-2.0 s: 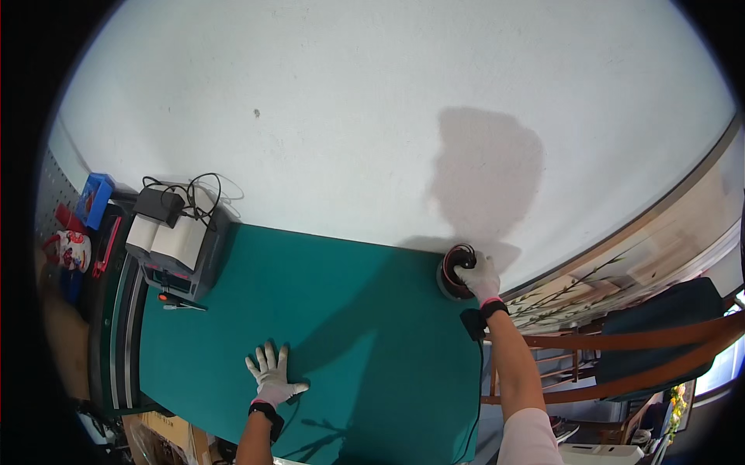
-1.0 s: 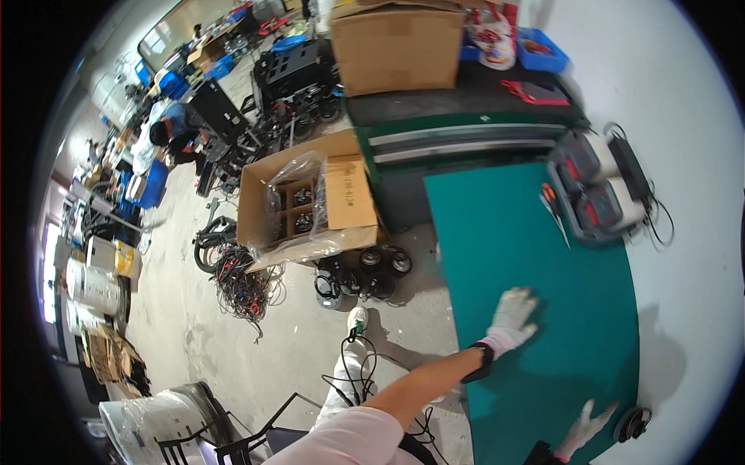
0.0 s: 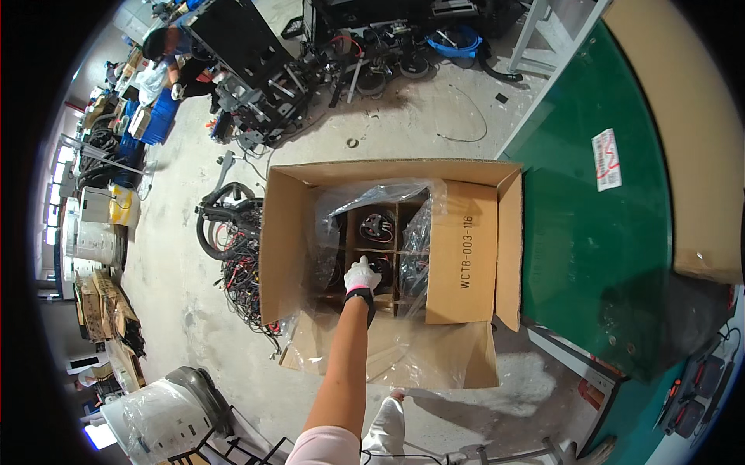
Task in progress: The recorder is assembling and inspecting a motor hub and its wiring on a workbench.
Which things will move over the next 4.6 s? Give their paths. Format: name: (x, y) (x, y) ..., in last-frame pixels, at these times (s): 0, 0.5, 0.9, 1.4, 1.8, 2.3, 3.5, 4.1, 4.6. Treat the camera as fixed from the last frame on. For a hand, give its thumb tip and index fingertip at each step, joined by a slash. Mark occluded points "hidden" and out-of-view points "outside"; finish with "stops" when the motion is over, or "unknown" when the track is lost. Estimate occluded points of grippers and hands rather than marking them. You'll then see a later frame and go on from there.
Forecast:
round black and silver motor with wires: (375, 270) (373, 273) (373, 296) outside outside outside outside outside outside
left hand: (376, 274)/(365, 262) (379, 283)/(367, 268) (374, 312)/(362, 281) outside outside outside outside outside outside
right hand: (573, 442)/(611, 437) (578, 445)/(612, 442) (569, 438)/(606, 429) outside outside outside outside outside outside

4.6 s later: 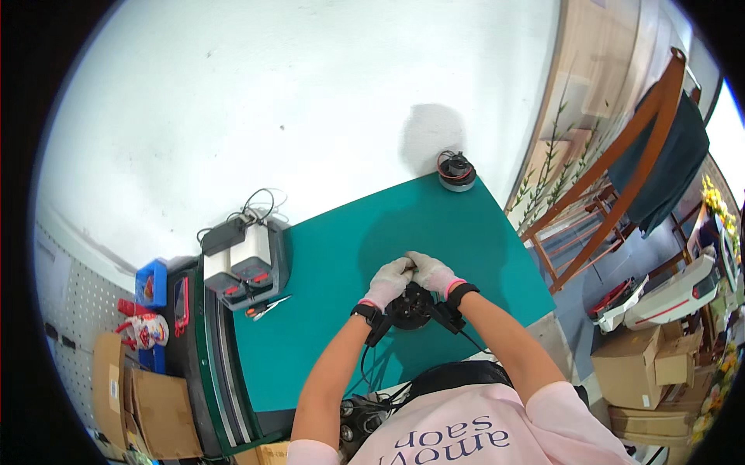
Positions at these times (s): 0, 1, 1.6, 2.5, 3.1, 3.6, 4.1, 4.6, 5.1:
left hand: (410, 269)/(412, 263) (412, 309)/(396, 285) (415, 309)/(397, 280) (456, 278)/(458, 274) (458, 265)/(458, 259) (449, 231)/(438, 211) (449, 236)/(426, 211) (466, 260)/(461, 241) (483, 281)/(479, 253)
right hand: (414, 271)/(408, 257) (498, 266)/(497, 263) (476, 253)/(482, 237) (497, 254)/(493, 251) (484, 240)/(476, 232) (466, 245)/(453, 236) (468, 238)/(455, 236) (470, 263)/(464, 258) (486, 282)/(473, 278)

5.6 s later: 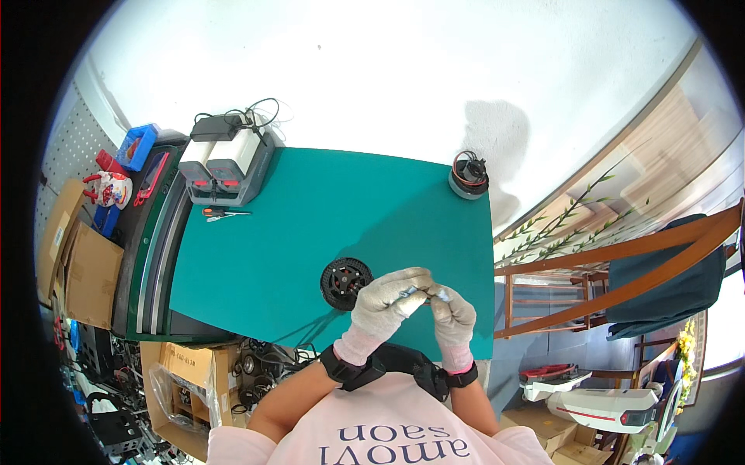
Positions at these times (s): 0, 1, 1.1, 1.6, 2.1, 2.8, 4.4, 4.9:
left hand: (421, 299)/(426, 281) (425, 321)/(441, 301) (428, 318)/(440, 300) (427, 313)/(441, 289) (439, 327)/(444, 272) (437, 327)/(451, 286) (352, 277)/(356, 259) (350, 283)/(348, 264)
right hand: (435, 301)/(432, 288) (430, 317)/(415, 308) (428, 317)/(413, 306) (428, 313)/(417, 296) (429, 324)/(407, 306) (431, 323)/(413, 307) (474, 276)/(471, 269) (464, 287)/(468, 284)

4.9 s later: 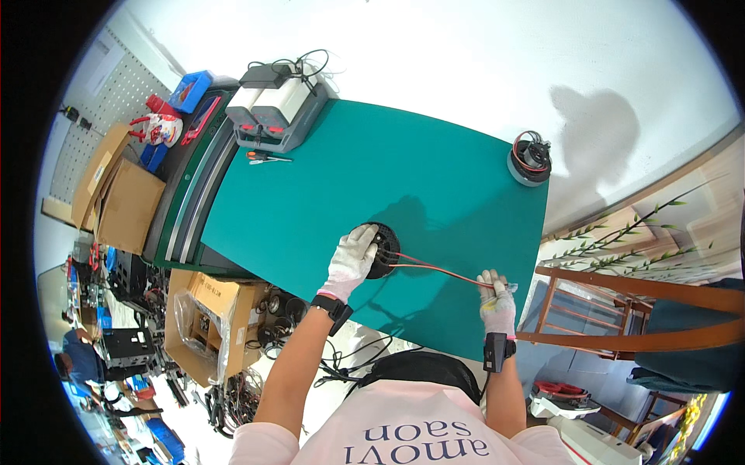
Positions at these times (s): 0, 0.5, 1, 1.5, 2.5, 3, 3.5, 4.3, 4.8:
right hand: (496, 281)/(502, 278) (507, 271)/(517, 258) (390, 266)/(386, 269) (426, 245)/(422, 244) (495, 246)/(495, 244) (404, 267)/(401, 260) (412, 244)/(409, 246) (503, 222)/(505, 219) (503, 216)/(503, 219)

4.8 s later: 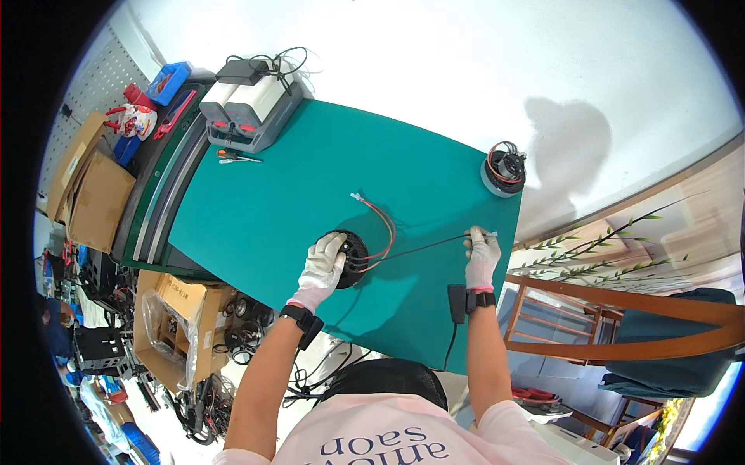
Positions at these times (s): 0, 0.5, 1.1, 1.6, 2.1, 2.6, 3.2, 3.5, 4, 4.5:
right hand: (475, 227)/(474, 229) (456, 233)/(445, 242) (387, 256)/(383, 259) (384, 244)/(377, 247) (473, 216)/(470, 207) (469, 244)/(479, 228) (483, 235)/(488, 230) (483, 229)/(482, 225) (451, 225)/(451, 218) (403, 215)/(406, 209)

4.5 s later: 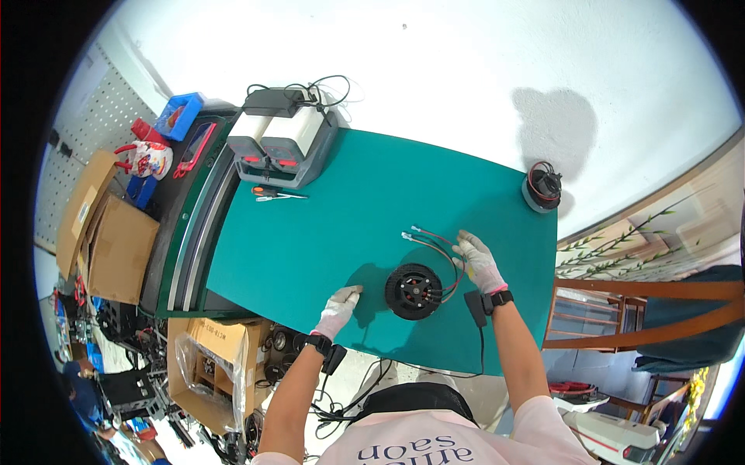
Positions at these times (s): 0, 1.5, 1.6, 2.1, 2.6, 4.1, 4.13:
round black and silver motor with wires: (413, 291) (399, 317) (392, 314) (375, 312) (400, 311) (425, 328) (424, 329)
left hand: (355, 293)/(359, 287) (360, 317)/(392, 276) (350, 325)/(384, 276) (335, 349)/(341, 264) (352, 326)/(384, 271) (390, 387)/(372, 291) (389, 387)/(373, 289)
right hand: (463, 241)/(461, 234) (379, 347)/(413, 311) (371, 354)/(416, 316) (372, 370)/(411, 323) (396, 354)/(442, 292) (411, 384)/(459, 301) (410, 382)/(458, 305)

